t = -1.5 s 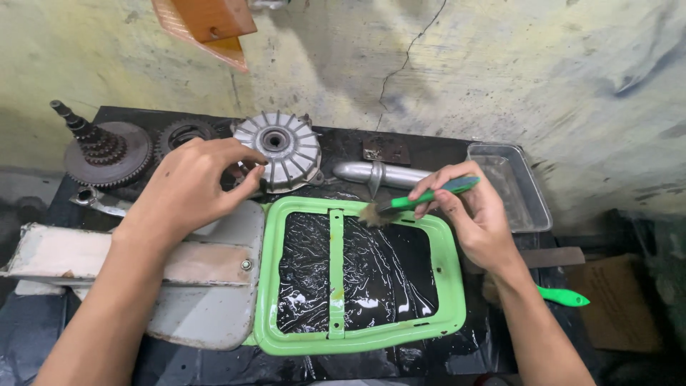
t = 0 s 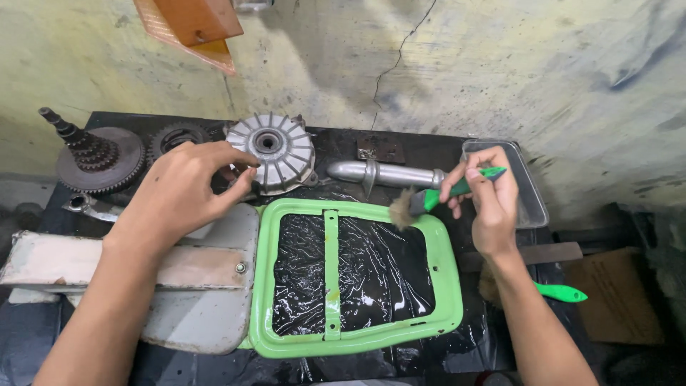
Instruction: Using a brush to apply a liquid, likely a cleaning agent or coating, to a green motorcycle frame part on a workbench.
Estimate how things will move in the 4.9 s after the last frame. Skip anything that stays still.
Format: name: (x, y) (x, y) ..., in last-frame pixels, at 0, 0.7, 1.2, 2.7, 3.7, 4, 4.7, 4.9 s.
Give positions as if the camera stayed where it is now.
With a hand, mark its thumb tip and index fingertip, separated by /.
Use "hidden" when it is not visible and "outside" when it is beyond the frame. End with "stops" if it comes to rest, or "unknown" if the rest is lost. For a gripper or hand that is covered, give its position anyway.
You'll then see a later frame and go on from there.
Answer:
green-handled paintbrush: (446, 193) (418, 193) (421, 194) (404, 186) (386, 193) (410, 188) (399, 190) (382, 194)
right hand: (471, 171)/(470, 173) (445, 173)/(445, 181) (446, 179)/(444, 183) (436, 185)/(425, 181) (418, 192)/(405, 191) (440, 183)/(426, 183) (431, 186)/(418, 184) (415, 193)/(399, 192)

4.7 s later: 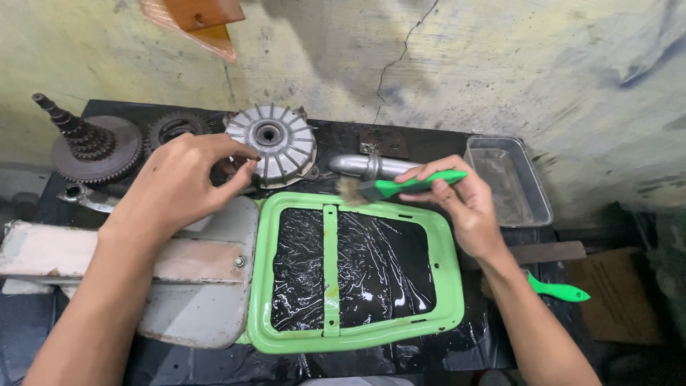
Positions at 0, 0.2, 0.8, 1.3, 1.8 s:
green-handled paintbrush: (402, 186) (385, 189) (387, 185) (405, 199) (459, 197)
right hand: (434, 182)/(421, 180) (418, 189)/(402, 188) (416, 188)/(402, 187) (431, 193)/(418, 190) (476, 163)/(471, 167)

